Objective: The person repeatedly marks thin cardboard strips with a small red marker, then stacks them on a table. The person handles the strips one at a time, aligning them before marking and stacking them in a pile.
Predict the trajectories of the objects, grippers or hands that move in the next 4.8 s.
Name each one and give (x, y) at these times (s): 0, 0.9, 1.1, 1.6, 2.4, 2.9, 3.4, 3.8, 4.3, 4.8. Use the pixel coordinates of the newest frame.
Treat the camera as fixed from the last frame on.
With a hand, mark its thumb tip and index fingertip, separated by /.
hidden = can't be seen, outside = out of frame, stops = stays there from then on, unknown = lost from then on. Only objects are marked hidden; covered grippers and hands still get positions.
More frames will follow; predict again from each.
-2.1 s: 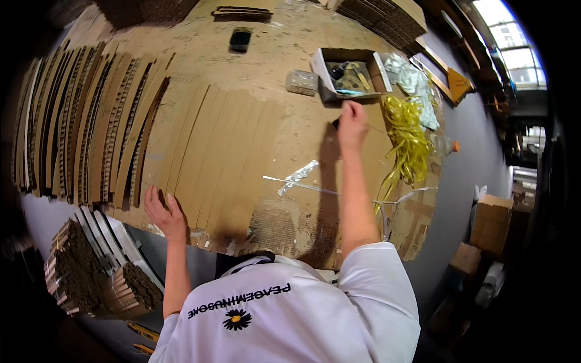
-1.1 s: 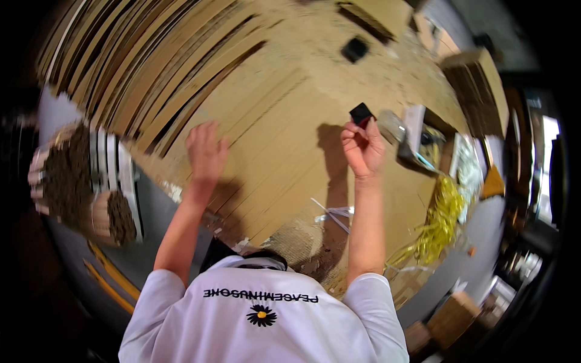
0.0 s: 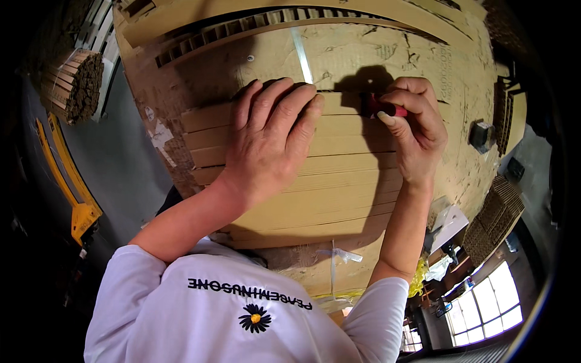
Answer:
small red and black stamp marker: (383, 107) (372, 114) (373, 115) (367, 112) (383, 135) (375, 135) (372, 132) (402, 137) (383, 155) (381, 155)
left hand: (295, 131)/(316, 103) (296, 134)/(318, 102) (296, 134)/(317, 101) (297, 136)/(323, 118) (299, 137)/(319, 119) (300, 138)/(321, 120) (304, 149)/(320, 123) (305, 147)/(321, 123) stops
right hand: (376, 115)/(381, 98) (361, 119)/(369, 101) (361, 119)/(368, 103) (361, 113)/(364, 102) (376, 141)/(382, 126) (366, 137)/(372, 124) (365, 134)/(370, 124) (394, 144)/(403, 133) (375, 162)/(384, 149) (371, 160)/(380, 145)

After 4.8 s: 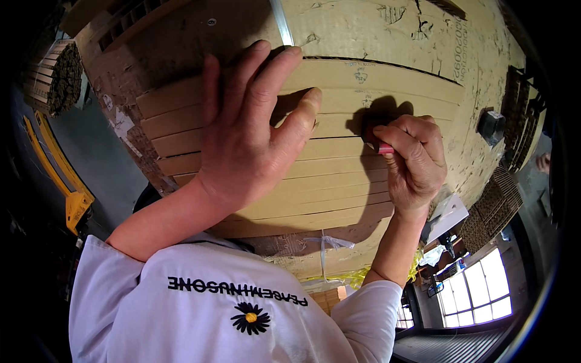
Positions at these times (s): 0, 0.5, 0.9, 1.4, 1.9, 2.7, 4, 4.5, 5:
small red and black stamp marker: (382, 141) (379, 137) (380, 130) (375, 155) (364, 161) (358, 156) (363, 174) (359, 172) (391, 172)
left hand: (291, 125)/(305, 98) (292, 124)/(308, 96) (298, 128)/(311, 87) (302, 124)/(308, 94) (302, 123)/(309, 96) (283, 127)/(296, 89) (302, 152)/(309, 93) (306, 149)/(323, 88) (307, 144)/(325, 92)
right hand: (369, 146)/(381, 128) (371, 139)/(378, 126) (374, 131)/(378, 120) (368, 163)/(378, 149) (353, 165)/(362, 150) (353, 158)/(356, 147) (353, 186)/(362, 171) (355, 180)/(359, 169) (387, 181)/(399, 170)

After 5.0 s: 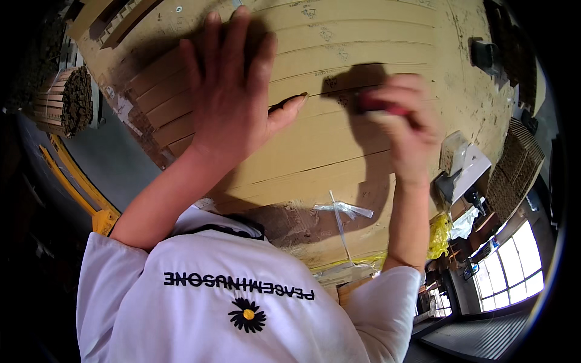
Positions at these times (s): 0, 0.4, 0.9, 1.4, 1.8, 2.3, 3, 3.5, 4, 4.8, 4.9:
small red and black stamp marker: (377, 103) (363, 132) (343, 130) (342, 129) (342, 127) (368, 144) (353, 142) (351, 141) (383, 151) (342, 160) (342, 160)
left hand: (290, 99)/(281, 35) (284, 131)/(282, 75) (286, 133)/(285, 81) (288, 134)/(286, 82) (293, 138)/(285, 83) (291, 136)/(285, 79) (296, 140)/(287, 81) (292, 135)/(290, 79) (279, 178)/(296, 171) (284, 178)/(293, 175) (284, 178)/(294, 175)
right hand: (376, 113)/(385, 98) (359, 140)/(363, 127) (348, 139)/(343, 125) (347, 133)/(341, 123) (346, 132)/(339, 121) (363, 153)/(367, 141) (353, 149)/(353, 137) (352, 144)/(351, 136) (379, 159)/(385, 148) (341, 168)/(342, 158) (341, 168)/(342, 158)

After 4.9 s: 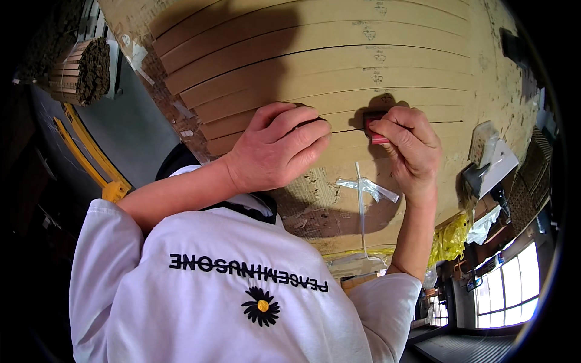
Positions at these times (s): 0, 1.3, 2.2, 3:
small red and black stamp marker: (375, 128) (424, 136) (378, 141) (447, 136)
left hand: (307, 145)/(319, 141) (311, 155)/(315, 154) (310, 157)/(319, 153) (306, 160)/(332, 153)
right hand: (373, 138)/(376, 124) (416, 145)/(426, 132) (381, 146)/(381, 137) (428, 143)/(430, 135)

